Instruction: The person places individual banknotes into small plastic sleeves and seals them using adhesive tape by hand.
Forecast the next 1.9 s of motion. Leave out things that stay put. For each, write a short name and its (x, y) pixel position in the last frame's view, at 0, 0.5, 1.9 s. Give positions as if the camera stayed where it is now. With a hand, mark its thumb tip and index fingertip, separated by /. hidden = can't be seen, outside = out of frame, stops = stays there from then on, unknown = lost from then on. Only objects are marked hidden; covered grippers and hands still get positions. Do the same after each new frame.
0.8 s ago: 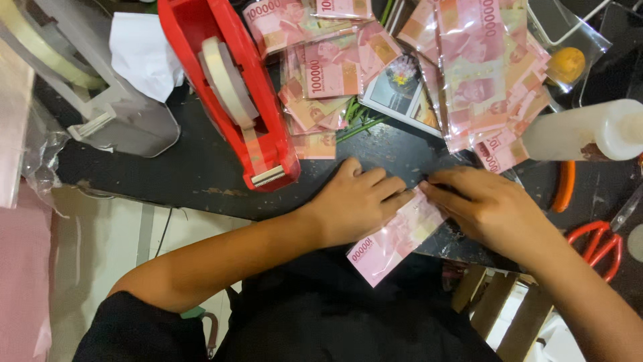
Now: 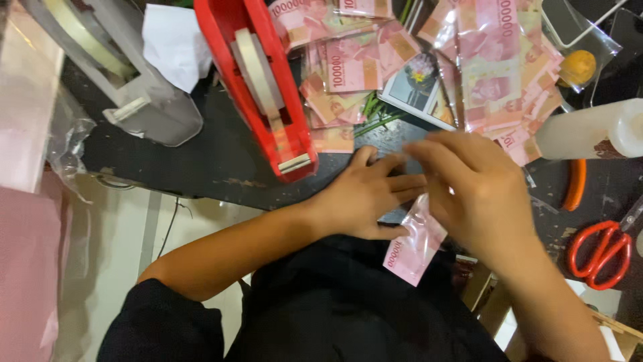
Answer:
pink banknote in clear plastic sleeve: (418, 237) (424, 224) (447, 211)
strip of clear adhesive tape: (283, 141) (284, 137) (474, 202)
left hand: (412, 233)/(413, 197) (390, 224)/(393, 189) (423, 256)/(438, 175)
right hand: (422, 163)/(406, 153) (285, 156)/(288, 165) (474, 213)/(469, 214)

